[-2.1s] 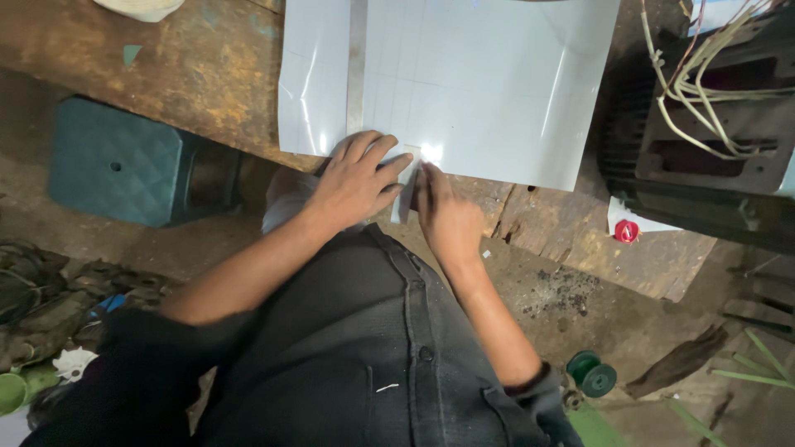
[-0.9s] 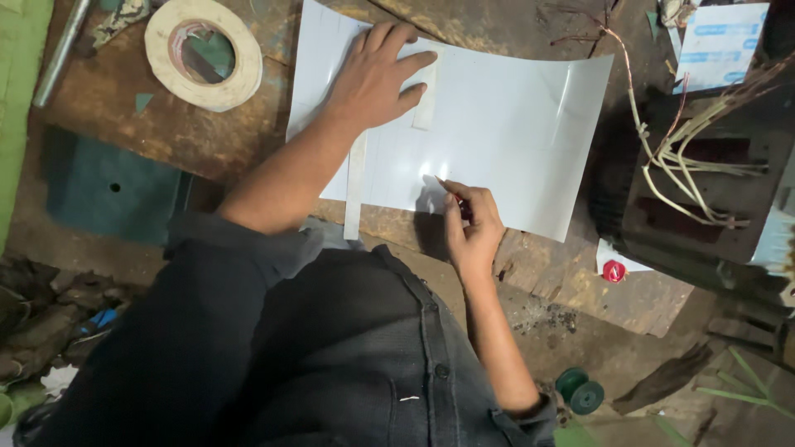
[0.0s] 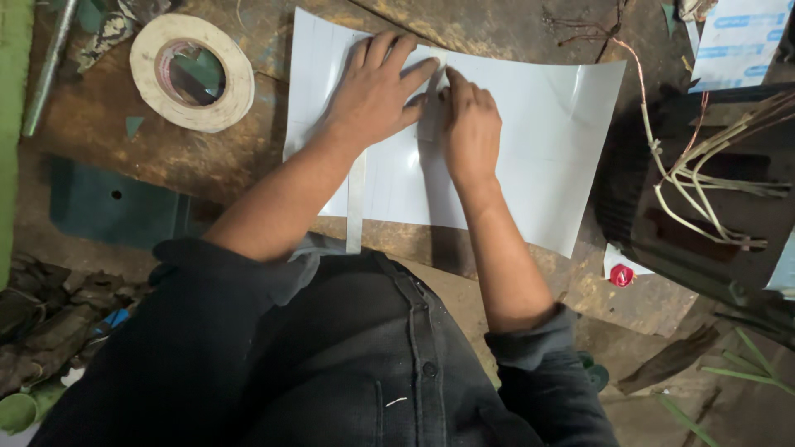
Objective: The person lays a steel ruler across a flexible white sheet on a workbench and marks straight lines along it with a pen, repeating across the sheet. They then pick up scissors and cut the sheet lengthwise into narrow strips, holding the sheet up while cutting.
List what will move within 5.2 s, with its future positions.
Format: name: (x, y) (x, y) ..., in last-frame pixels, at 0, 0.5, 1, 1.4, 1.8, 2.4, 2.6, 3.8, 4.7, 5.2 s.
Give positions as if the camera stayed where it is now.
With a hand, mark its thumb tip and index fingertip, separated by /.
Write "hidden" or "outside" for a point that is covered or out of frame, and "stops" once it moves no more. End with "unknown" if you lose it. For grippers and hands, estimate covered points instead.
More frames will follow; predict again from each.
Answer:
steel ruler: (359, 144) (359, 144) (391, 172) (414, 152) (415, 152) (414, 153) (414, 153) (412, 143) (364, 145) (363, 151)
red pen: (451, 84) (443, 125) (441, 185) (440, 180) (441, 179) (440, 178) (440, 178) (428, 208) (475, 132) (413, 237)
small white template strip: (432, 94) (449, 89) (474, 143) (474, 143) (474, 143) (474, 143) (474, 143) (474, 143) (472, 144) (402, 248)
left hand: (421, 104)/(433, 60) (414, 99)/(426, 59) (397, 178)/(405, 115) (408, 161)/(415, 82) (397, 171)/(413, 78) (396, 171)/(412, 78) (396, 170)/(411, 78) (397, 177)/(415, 84) (360, 130)/(369, 85) (400, 240)/(412, 212)
right hand: (448, 93)/(451, 69) (447, 151)/(444, 111) (421, 215)/(432, 192) (394, 237)/(432, 183) (393, 235)/(433, 182) (393, 235)/(433, 182) (394, 235)/(433, 182) (421, 211)/(422, 187) (469, 158)/(465, 137) (417, 262)/(405, 242)

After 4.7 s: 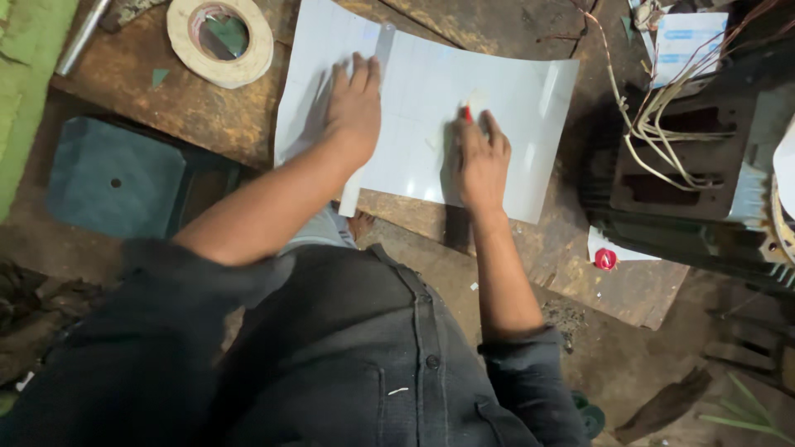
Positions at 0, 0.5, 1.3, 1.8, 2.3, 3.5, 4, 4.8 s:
steel ruler: (368, 120) (369, 115) (369, 115) (369, 115) (369, 115) (369, 115) (369, 116) (426, 122)
red pen: (467, 118) (409, 213) (423, 207) (429, 212) (451, 153) (447, 88) (453, 146) (452, 174)
small white template strip: (465, 124) (399, 217) (403, 217) (400, 218) (422, 90) (431, 95) (462, 121) (472, 146)
left hand: (363, 119)/(373, 79) (396, 216)/(409, 188) (396, 217)/(411, 189) (395, 216)/(409, 189) (424, 83)/(434, 62) (427, 91)/(439, 60) (379, 110)/(388, 73) (406, 157)/(425, 80)
right hand: (461, 142)/(458, 122) (412, 238)/(402, 216) (420, 214)/(425, 195) (428, 214)/(429, 198) (452, 165)/(454, 148) (446, 99)/(448, 78) (448, 173)/(448, 135) (403, 210)/(445, 173)

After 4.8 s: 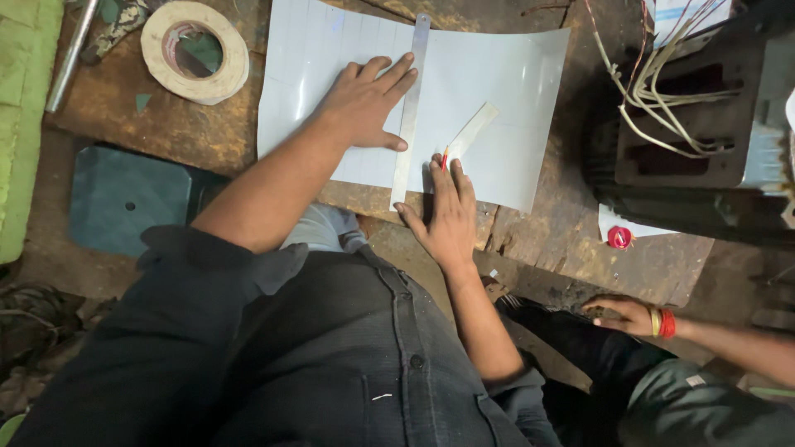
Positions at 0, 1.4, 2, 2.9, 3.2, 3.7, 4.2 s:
steel ruler: (410, 113) (410, 111) (409, 115) (413, 112) (364, 103) (333, 98) (333, 98)
red pen: (445, 164) (445, 163) (422, 164) (435, 209) (456, 128) (392, 195) (404, 208)
small white template strip: (471, 130) (471, 130) (471, 130) (471, 130) (452, 138) (384, 201) (384, 205)
left hand: (398, 151)/(409, 70) (392, 160)/(410, 67) (396, 162)/(412, 68) (397, 160)/(412, 69) (390, 124)/(404, 84) (367, 187)/(381, 162) (379, 207)/(386, 173)
right hand: (399, 206)/(438, 164) (396, 207)/(438, 163) (422, 176)/(422, 157) (433, 210)/(436, 179) (458, 145)/(455, 111) (397, 213)/(394, 183) (410, 217)/(409, 195)

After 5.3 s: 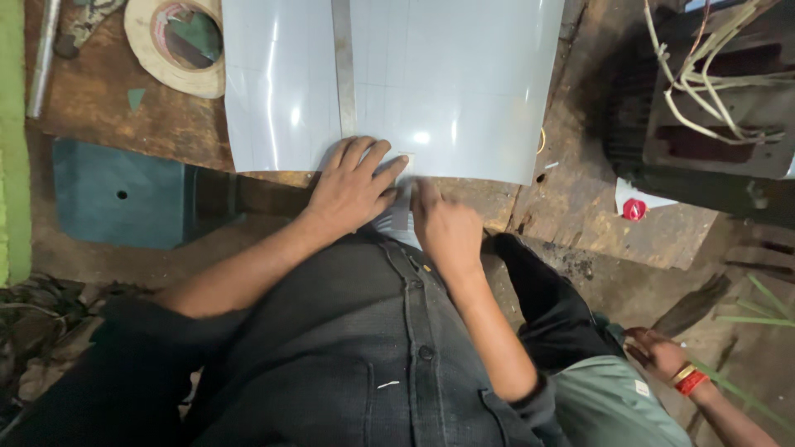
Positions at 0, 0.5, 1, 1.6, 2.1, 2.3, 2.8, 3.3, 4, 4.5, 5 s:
steel ruler: (344, 72) (344, 72) (344, 72) (344, 72) (344, 72) (351, 89) (410, 82) stops
red pen: (419, 196) (441, 121) (439, 122) (435, 20) (422, 52) (477, 121) (434, 149) (425, 161) stops
small white template strip: (402, 192) (411, 61) (412, 38) (414, 38) (414, 28) (493, 85) (490, 102) stops
left hand: (392, 197)/(403, 159) (408, 60)/(414, 18) (409, 43)/(414, 3) (408, 47)/(415, 1) (381, 40)/(397, 6) (357, 92)/(347, 32) (415, 90)/(412, 18) (409, 112)/(405, 15) (398, 126)/(405, 8) stops
right hand: (418, 192)/(424, 176) (444, 130)/(445, 109) (443, 133)/(445, 116) (435, 42)/(438, 9) (432, 90)/(431, 42) (470, 151)/(474, 107) (439, 159)/(443, 152) (405, 179)/(439, 163) (404, 181)/(437, 164) stops

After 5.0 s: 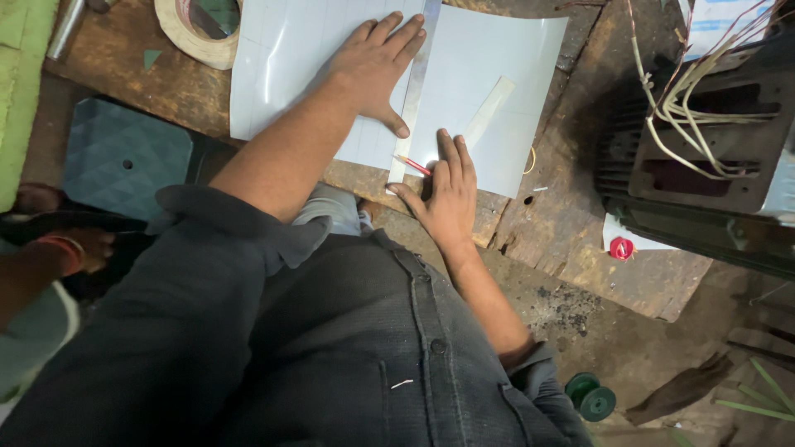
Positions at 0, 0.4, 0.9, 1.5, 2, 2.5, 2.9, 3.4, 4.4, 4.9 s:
steel ruler: (414, 91) (414, 90) (414, 93) (415, 94) (411, 95) (386, 91) stops
red pen: (417, 166) (424, 167) (426, 141) (449, 19) (448, 148) (415, 201) (415, 193) (414, 191) (421, 188) (420, 192)
small white template strip: (488, 110) (488, 110) (488, 110) (488, 110) (488, 110) (426, 178) (417, 175) (418, 173) (422, 170) (424, 169)
left hand: (399, 135)/(419, 28) (399, 136)/(418, 27) (401, 138)/(420, 30) (398, 142)/(416, 43) (400, 139)/(415, 34) (300, 146)/(296, 115) (259, 135)/(249, 107) (262, 144)/(272, 117) (328, 173)/(352, 153) (356, 174)/(372, 155)
right hand: (390, 187)/(432, 180) (407, 179)/(438, 171) (426, 156)/(425, 134) (438, 24)/(442, 7) (452, 155)/(458, 150) (425, 200)/(429, 195) (426, 193)/(428, 191) (425, 193)/(428, 191) (434, 191)/(434, 191) (433, 193)/(434, 193)

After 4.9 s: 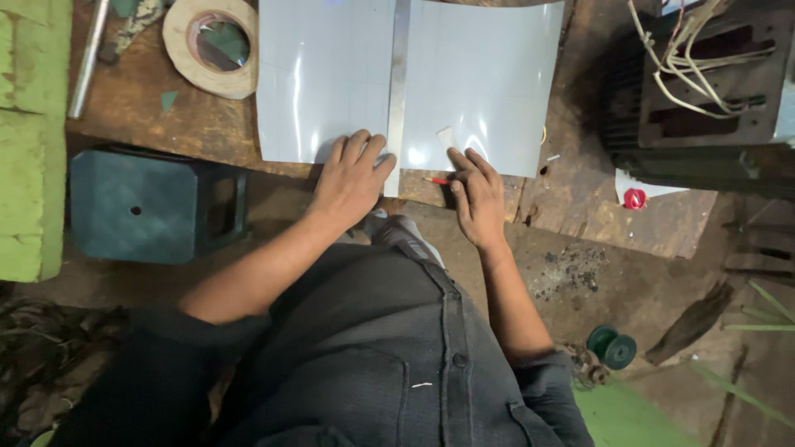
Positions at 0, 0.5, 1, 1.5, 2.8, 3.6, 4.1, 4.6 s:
large flexible white sheet: (404, 82) (404, 82) (404, 82) (404, 82) (404, 82) (404, 82) (404, 82) (379, 80)
steel ruler: (397, 91) (397, 91) (397, 91) (397, 91) (397, 91) (397, 91) (397, 91) (362, 96)
red pen: (441, 181) (418, 210) (463, 197) (455, 187) (462, 138) (469, 67) (463, 28) (480, 104)
small white template strip: (456, 158) (429, 189) (426, 190) (426, 191) (436, 58) (437, 65) (442, 62) (494, 64)
left hand: (378, 175)/(390, 155) (416, 182)/(433, 160) (425, 190)/(431, 162) (424, 193)/(429, 163) (436, 54)/(440, 21) (439, 61)/(441, 27) (434, 64)/(442, 26) (354, 95)/(349, 52)
right hand: (454, 181)/(454, 180) (429, 211)/(434, 199) (466, 205)/(470, 199) (457, 196)/(460, 182) (467, 146)/(468, 136) (472, 75)/(475, 63) (464, 39)/(462, 23) (488, 124)/(494, 102)

